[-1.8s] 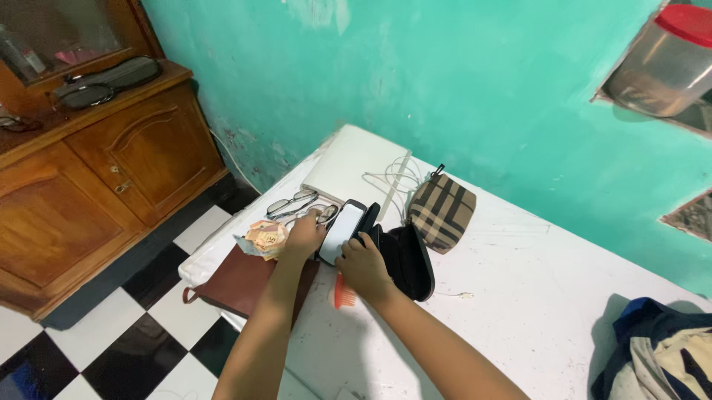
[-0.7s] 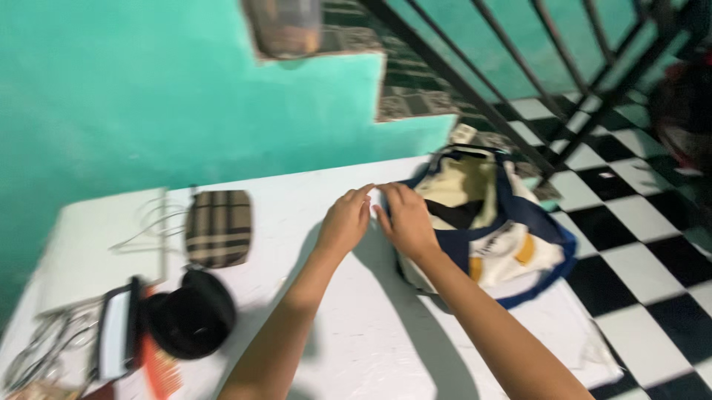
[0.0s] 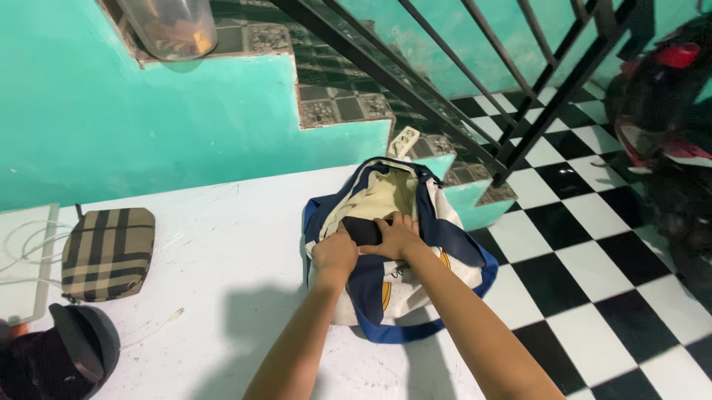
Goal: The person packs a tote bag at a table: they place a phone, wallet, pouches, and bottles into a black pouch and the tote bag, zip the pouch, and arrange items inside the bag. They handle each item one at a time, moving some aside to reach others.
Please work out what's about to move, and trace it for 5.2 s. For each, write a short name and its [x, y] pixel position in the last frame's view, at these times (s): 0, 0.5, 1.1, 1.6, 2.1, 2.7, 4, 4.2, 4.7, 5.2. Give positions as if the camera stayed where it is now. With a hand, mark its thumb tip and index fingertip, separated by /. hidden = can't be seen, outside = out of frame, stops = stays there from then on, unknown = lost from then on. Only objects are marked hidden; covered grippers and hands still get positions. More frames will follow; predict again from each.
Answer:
cream and navy tote bag: [395, 244] [387, 249] [410, 257] [417, 257] [412, 245] [412, 245] [408, 263] [412, 261] [416, 261] [411, 243]
white and blue tissue pack: hidden hidden hidden [433, 216] [382, 184] [127, 241] [102, 256] stops
dark brown wallet: hidden hidden hidden hidden [422, 211] [422, 211] [423, 212] [424, 212] [338, 178] [183, 237]
left hand: [353, 244]/[336, 224] [327, 234]/[321, 243] [344, 239]/[340, 249] [364, 229]/[359, 220] [383, 219]/[343, 182] [130, 245]/[83, 275] [375, 228]/[368, 220] [379, 227]/[370, 206] [337, 188]/[335, 182] [210, 238]/[201, 227]
right hand: [361, 255]/[380, 221] [384, 244]/[390, 227] [430, 236]/[437, 241] [415, 216]/[431, 218] [395, 143]/[395, 154] [244, 309]/[224, 252] [429, 236]/[430, 220] [424, 217]/[424, 201] [352, 164]/[351, 140] [330, 218]/[322, 193]

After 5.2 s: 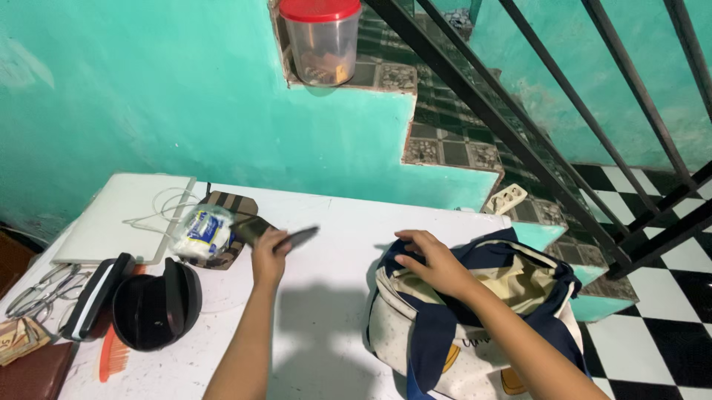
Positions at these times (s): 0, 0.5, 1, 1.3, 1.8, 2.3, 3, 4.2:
cream and navy tote bag: [476, 317] [474, 323] [470, 331] [470, 337] [461, 315] [448, 321] [417, 308] [439, 318]
black zippered pouch: [454, 293] [454, 293] [454, 293] [459, 305] [456, 263] [449, 288] [494, 303] [364, 275]
left hand: [287, 241]/[284, 230] [271, 278]/[294, 247] [393, 289]/[421, 285] [462, 336]/[453, 316] [423, 268]/[429, 265] [382, 285]/[376, 272] [340, 259]/[334, 263] [336, 262]/[331, 258]
right hand: [398, 261]/[397, 234] [469, 298]/[476, 277] [474, 323]/[473, 305] [471, 337]/[478, 318] [462, 288]/[452, 295] [420, 298]/[403, 306] [539, 303]/[533, 321] [402, 299]/[395, 305]

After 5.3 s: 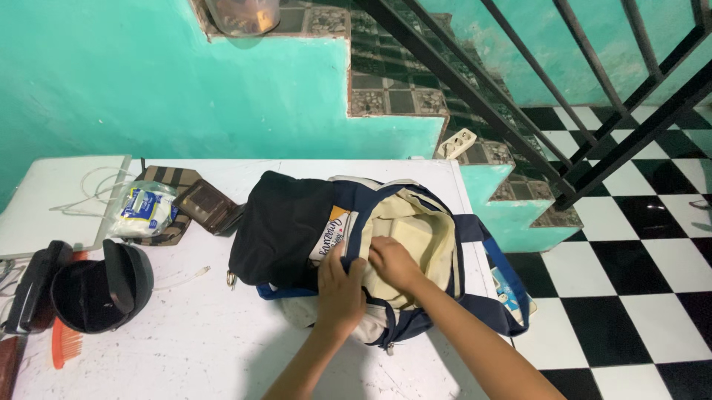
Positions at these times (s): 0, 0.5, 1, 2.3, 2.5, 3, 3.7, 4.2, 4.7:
cream and navy tote bag: [384, 261] [378, 270] [360, 280] [341, 287] [341, 287] [341, 287] [355, 271] [353, 270] [359, 295]
small black case with gray stripes: hidden hidden [325, 288] [177, 265] [178, 262] [175, 267] stops
small black and red key: hidden [353, 289] hidden [211, 257] [203, 244] [212, 241] stops
clear plastic bag of black hair ties: hidden hidden hidden hidden hidden hidden [308, 252] [305, 253] [348, 317]
left hand: [357, 285]/[362, 259] [309, 296]/[312, 257] [277, 293]/[271, 250] [186, 283]/[157, 267] [179, 292]/[155, 268] [276, 258]/[256, 238] [276, 259]/[293, 207] [278, 252]/[290, 197] [277, 307]/[294, 253]
right hand: [371, 257]/[370, 249] [354, 303]/[352, 290] [352, 293]/[348, 282] [202, 252]/[217, 232] [202, 236]/[207, 216] [305, 207]/[296, 201] [331, 278]/[318, 254] [320, 272]/[312, 250] [365, 320]/[347, 294]

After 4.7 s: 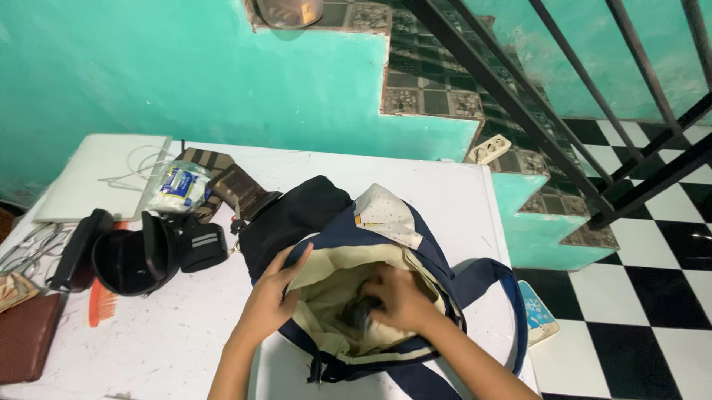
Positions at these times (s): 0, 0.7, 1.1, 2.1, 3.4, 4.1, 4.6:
cream and navy tote bag: [373, 289] [356, 317] [370, 319] [412, 304] [383, 292] [414, 255] [453, 228]
black zippered pouch: [291, 220] [291, 220] [291, 220] [291, 220] [286, 235] [288, 221] [283, 242]
clear plastic bag of black hair ties: [359, 312] [308, 299] [317, 298] [351, 291] [184, 289] stops
left hand: [292, 293]/[313, 243] [284, 274]/[319, 230] [301, 271]/[333, 224] [364, 303]/[346, 264] [298, 330]/[302, 298] [261, 258]/[257, 253] [232, 266]/[224, 264]
right hand: [377, 317]/[361, 289] [315, 309]/[305, 274] [317, 290]/[309, 270] [346, 297]/[333, 279] [265, 272]/[277, 229] [365, 276]/[382, 255] [440, 223]/[452, 217]

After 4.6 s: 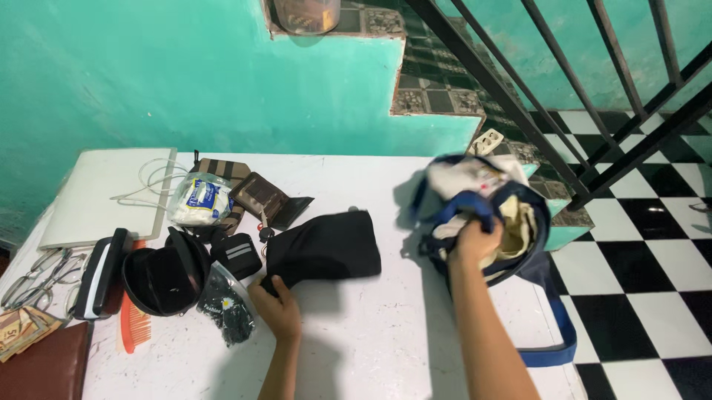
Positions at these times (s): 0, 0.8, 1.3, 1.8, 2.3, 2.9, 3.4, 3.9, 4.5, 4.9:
cream and navy tote bag: [487, 220] [468, 217] [462, 220] [474, 232] [465, 230] [454, 235] [450, 240] [455, 244] [464, 236] [475, 241]
left hand: [277, 276]/[266, 275] [411, 267]/[400, 265] [376, 274]/[373, 274] [365, 277]/[370, 272] [365, 286]/[367, 280] [363, 302]/[362, 298] [349, 296]/[348, 293] [341, 284]/[338, 281] [338, 248]/[334, 245] [414, 256]/[411, 234]
right hand: [474, 216]/[484, 210] [448, 255]/[455, 242] [466, 199]/[459, 195] [485, 282]/[497, 259] [372, 296]/[383, 288] [367, 312]/[373, 312] [396, 302]/[403, 305] [493, 314]/[499, 316] [564, 315]/[569, 319] [555, 281]/[589, 271]

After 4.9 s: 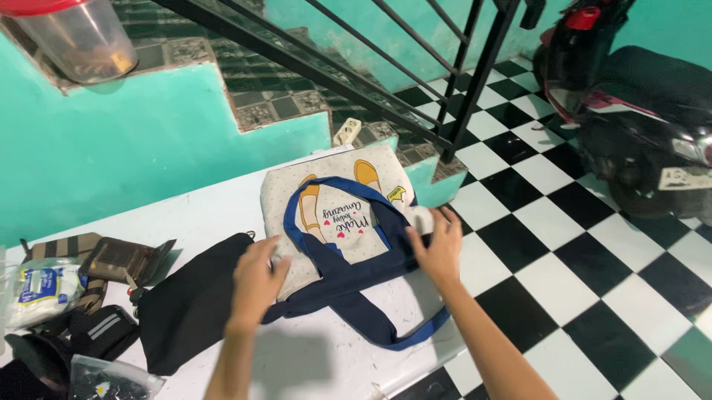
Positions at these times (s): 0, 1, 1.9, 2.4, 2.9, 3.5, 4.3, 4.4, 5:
cream and navy tote bag: [343, 222] [331, 212] [346, 199] [324, 194] stops
black zippered pouch: [198, 302] [198, 302] [198, 302] [200, 304] [211, 302] [231, 329] [203, 350] [203, 349] [211, 334]
left hand: [285, 260]/[276, 240] [315, 214]/[300, 198] [333, 236]/[323, 213] [166, 340]/[131, 330] [175, 344]/[136, 329] [166, 366]/[139, 359] [216, 323]/[217, 300] [220, 317]/[222, 305] [72, 375]/[77, 369]
right hand: [412, 229]/[434, 210] [336, 209]/[343, 179] [348, 213]/[349, 184] [186, 289]/[182, 250] [186, 273]/[196, 265] [205, 378]/[221, 349] [246, 295]/[253, 296] [249, 288]/[255, 295] [268, 256]/[269, 268]

